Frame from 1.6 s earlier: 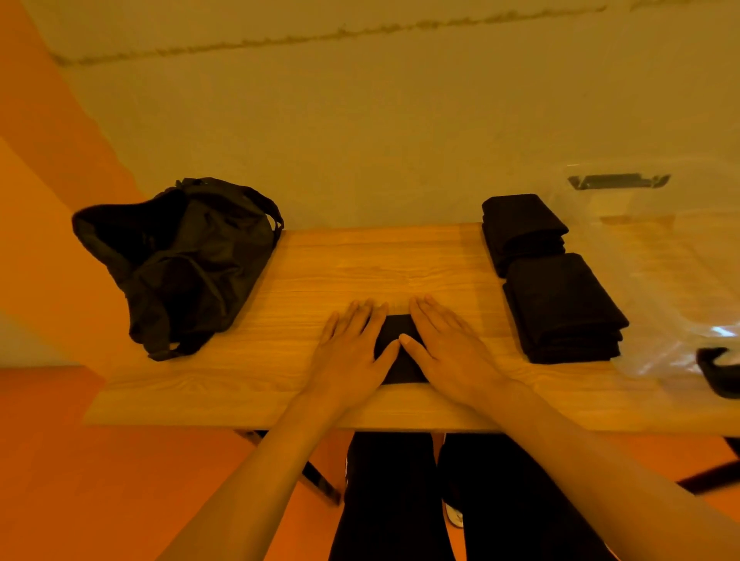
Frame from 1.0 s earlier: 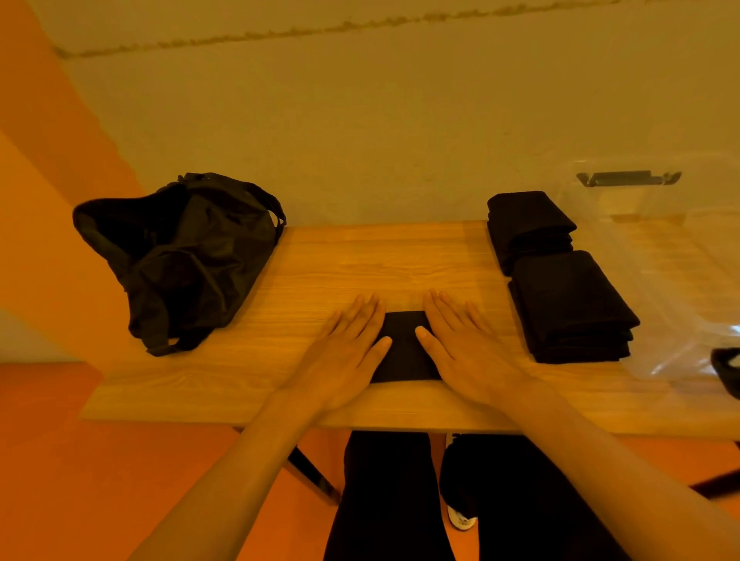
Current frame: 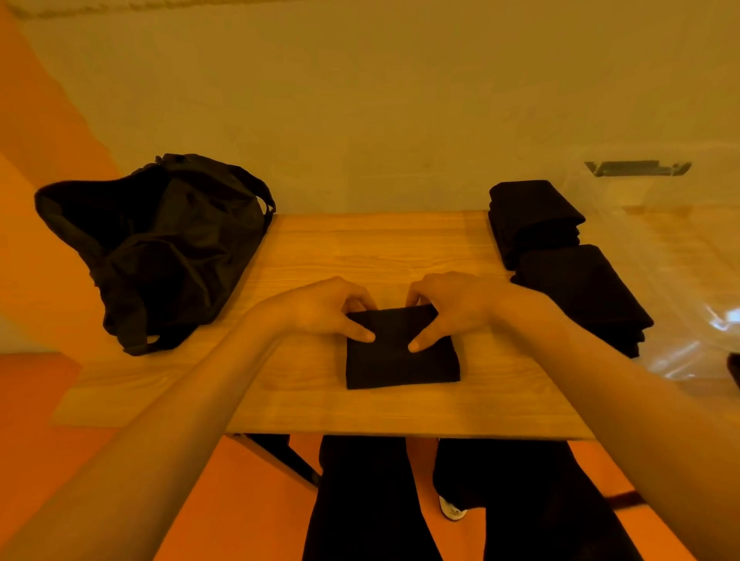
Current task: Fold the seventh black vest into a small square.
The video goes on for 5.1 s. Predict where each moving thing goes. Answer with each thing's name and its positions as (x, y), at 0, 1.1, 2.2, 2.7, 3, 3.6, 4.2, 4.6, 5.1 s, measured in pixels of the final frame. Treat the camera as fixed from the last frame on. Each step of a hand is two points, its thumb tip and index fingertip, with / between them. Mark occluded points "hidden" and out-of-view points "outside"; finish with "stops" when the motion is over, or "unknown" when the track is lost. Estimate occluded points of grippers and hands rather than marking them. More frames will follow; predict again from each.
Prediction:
folded black vest: (401, 347) (572, 248) (576, 264) hidden hidden hidden hidden hidden hidden
left hand: (374, 336)/(377, 311) (566, 216)/(553, 200) (512, 241)/(513, 243) (193, 207)/(174, 184) (161, 279)/(129, 248) (208, 300)/(180, 282) (197, 305)/(150, 268) (255, 272)/(220, 224) (485, 231)/(450, 207)
right hand: (408, 345)/(405, 306) (598, 256)/(647, 227) (548, 273)/(569, 243) (307, 294)/(307, 267) (140, 205)/(145, 187) (164, 260)/(183, 245) (176, 225)/(175, 226) (267, 222)/(269, 191) (500, 217)/(514, 164)

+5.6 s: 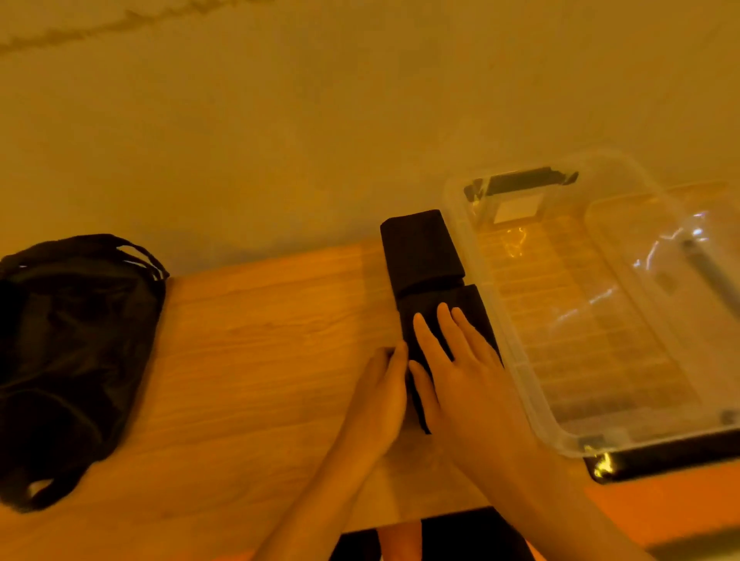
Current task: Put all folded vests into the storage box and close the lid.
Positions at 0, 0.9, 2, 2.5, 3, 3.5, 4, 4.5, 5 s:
stack of folded black vests: (449, 347) (454, 348) (457, 223) (589, 208) (566, 232) (569, 229) (593, 229) (600, 218) (596, 206)
left hand: (399, 340)/(413, 348) (442, 349)/(447, 354) (460, 194)/(431, 195) (597, 186)/(568, 189) (572, 215)/(572, 222) (574, 216)/(550, 229) (569, 213)/(535, 233) (588, 204)/(550, 209) (578, 220)/(556, 219)
right hand: (416, 356)/(426, 325) (445, 344)/(450, 316) (497, 155)/(474, 187) (633, 162)/(607, 184) (579, 211)/(590, 224) (583, 209)/(590, 216) (634, 251)/(628, 268) (672, 240)/(627, 251) (606, 211)/(619, 182)

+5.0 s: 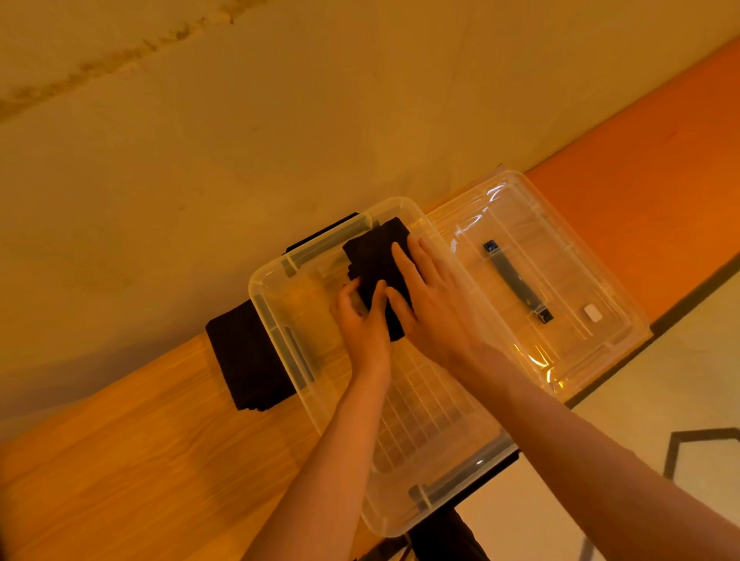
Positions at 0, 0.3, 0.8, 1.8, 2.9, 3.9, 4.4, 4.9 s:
stack of folded black vests: (387, 273) (385, 274) (386, 281) (399, 275) stops
stack of folded black vests: (249, 356) (249, 356) (249, 356) (249, 356) (249, 356) (245, 357) (161, 381) (417, 380)
left hand: (379, 283)/(365, 277) (386, 291)/(383, 290) (389, 290)/(395, 292) (374, 272)/(368, 264) (167, 375)/(170, 350) (242, 357)/(252, 347) (162, 375)/(177, 354) (429, 353)/(429, 335)
right hand: (392, 285)/(401, 243) (382, 289)/(389, 250) (367, 264)/(368, 228) (381, 276)/(389, 238) (190, 379)/(198, 321) (211, 394)/(245, 340) (117, 412)/(152, 323) (426, 389)/(436, 315)

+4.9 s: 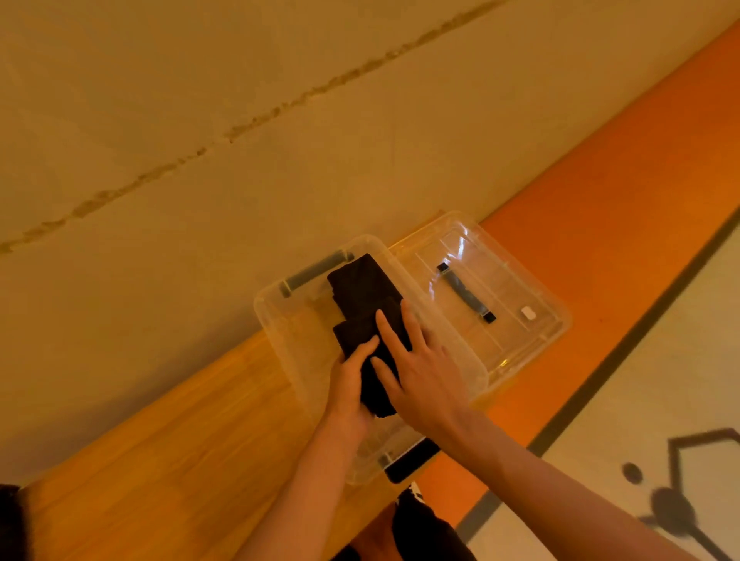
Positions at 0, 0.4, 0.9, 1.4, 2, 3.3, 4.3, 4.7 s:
stack of folded black vests: (375, 362) (407, 367) (402, 362) (404, 361) (407, 359) (410, 358) stops
left hand: (380, 339)/(383, 331) (409, 352)/(401, 345) (395, 345)/(382, 345) (401, 352)/(381, 353) (405, 360)/(384, 352) (402, 382)/(391, 371) (491, 304)/(462, 280) (508, 280)/(474, 269)
right hand: (372, 356)/(378, 309) (407, 378)/(413, 341) (399, 380)/(404, 337) (405, 383)/(405, 335) (408, 387)/(400, 347) (412, 395)/(408, 361) (510, 317)/(520, 284) (526, 303)/(544, 275)

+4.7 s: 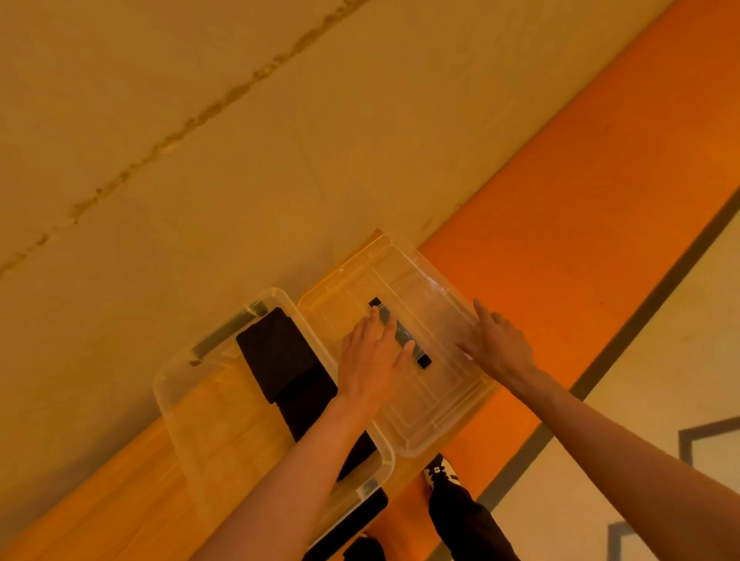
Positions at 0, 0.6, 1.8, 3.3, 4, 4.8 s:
clear box lid with black handle: (400, 334) (392, 323) (289, 380) (280, 415) (288, 411) (287, 409)
left hand: (412, 337)/(389, 313) (436, 272)/(423, 294) (217, 433)/(217, 418) (332, 541)/(292, 450) (344, 542)/(309, 456) (344, 546)/(309, 453)
right hand: (458, 341)/(481, 303) (450, 306)/(459, 298) (314, 358)/(335, 309) (212, 363)/(204, 314) (212, 370)/(220, 321) (209, 365)/(210, 328)

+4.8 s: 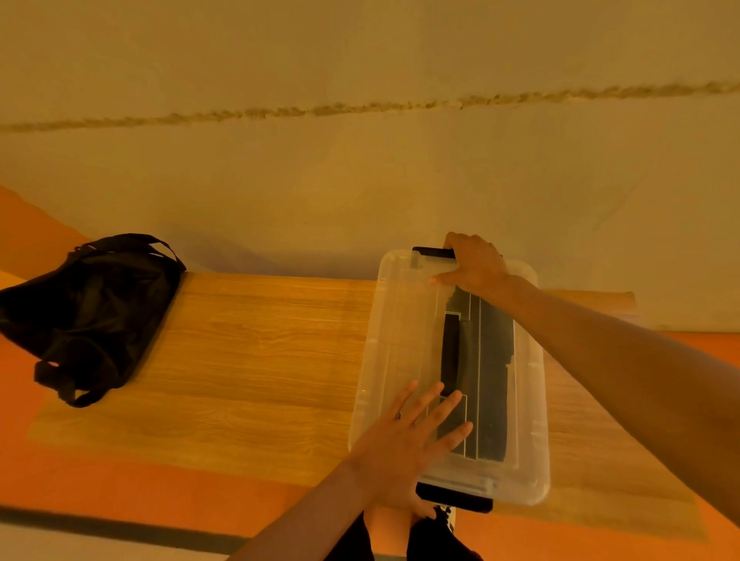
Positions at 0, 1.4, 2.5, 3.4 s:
clear plastic storage box: (451, 379) (451, 375) (443, 372) (431, 356)
clear box lid with black handle: (451, 364) (453, 367) (452, 364) (433, 346)
left hand: (439, 508)/(465, 417) (437, 500)/(454, 455) (432, 344)/(484, 296) (401, 357)/(391, 290)
right hand: (429, 281)/(449, 256) (456, 318)/(459, 284) (448, 435)/(511, 435) (500, 393)/(519, 348)

